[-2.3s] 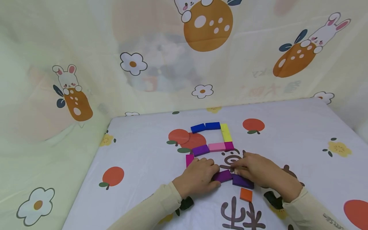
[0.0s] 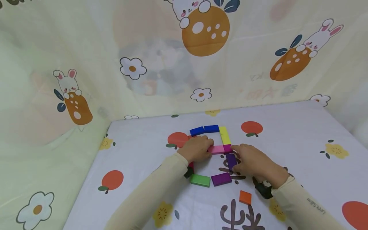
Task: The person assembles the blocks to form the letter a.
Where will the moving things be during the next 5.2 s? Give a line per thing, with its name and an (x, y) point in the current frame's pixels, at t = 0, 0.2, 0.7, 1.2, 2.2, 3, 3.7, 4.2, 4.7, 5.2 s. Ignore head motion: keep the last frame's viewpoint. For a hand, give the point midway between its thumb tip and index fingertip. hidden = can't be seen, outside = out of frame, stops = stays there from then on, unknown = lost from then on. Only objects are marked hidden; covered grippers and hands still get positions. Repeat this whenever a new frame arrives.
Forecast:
left hand: (216, 150) (216, 150) (215, 150) (221, 149) (225, 149) (211, 151) (211, 151) (207, 148) (196, 158) (198, 156)
right hand: (236, 158) (235, 156) (230, 148) (235, 154) (235, 154) (236, 158) stops

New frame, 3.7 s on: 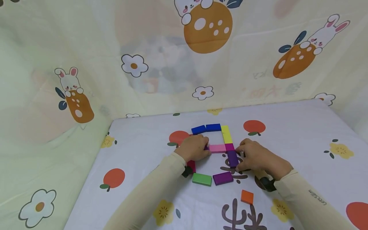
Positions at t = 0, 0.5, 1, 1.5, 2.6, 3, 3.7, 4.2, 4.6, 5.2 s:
left hand: (213, 150) (209, 147) (198, 157) (199, 155) (199, 154) (199, 155) (199, 162) (197, 161) (199, 158) (204, 177)
right hand: (239, 160) (239, 161) (237, 157) (239, 158) (237, 160) (237, 160) (238, 162) (238, 163) (235, 161) (232, 177)

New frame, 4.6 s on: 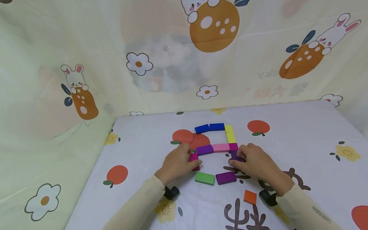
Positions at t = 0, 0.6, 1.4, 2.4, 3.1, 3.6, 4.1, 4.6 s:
orange square block: (250, 197) (250, 197) (250, 197) (250, 197) (251, 193) (245, 175) stops
left hand: (202, 158) (207, 177) stops
right hand: (238, 161) (236, 177) (236, 174) (238, 172) (252, 191) (246, 175) (264, 171) (255, 173)

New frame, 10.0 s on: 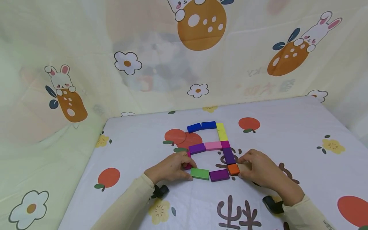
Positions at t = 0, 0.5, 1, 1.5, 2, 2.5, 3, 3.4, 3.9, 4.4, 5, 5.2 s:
left hand: (200, 172) (200, 173) (198, 156) (198, 150) (198, 150) (199, 150) (204, 172) (203, 172) (203, 172) (203, 156) (211, 147) (211, 147)
right hand: (242, 168) (242, 168) (239, 166) (229, 173) (229, 173) (229, 173) (229, 172) (229, 172) (229, 172) (228, 172) (230, 170) (229, 169)

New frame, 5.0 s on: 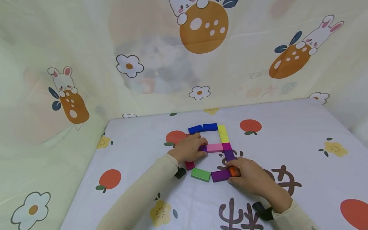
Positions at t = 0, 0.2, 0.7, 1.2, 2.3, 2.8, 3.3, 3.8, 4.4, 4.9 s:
left hand: (213, 149) (212, 149) (215, 149) (239, 171) (241, 170) (242, 169) (244, 171) (243, 172) (226, 177) (225, 176)
right hand: (231, 172) (231, 171) (253, 169) (253, 172) (257, 172) (256, 172) (256, 171) (256, 170) (245, 172) (241, 173)

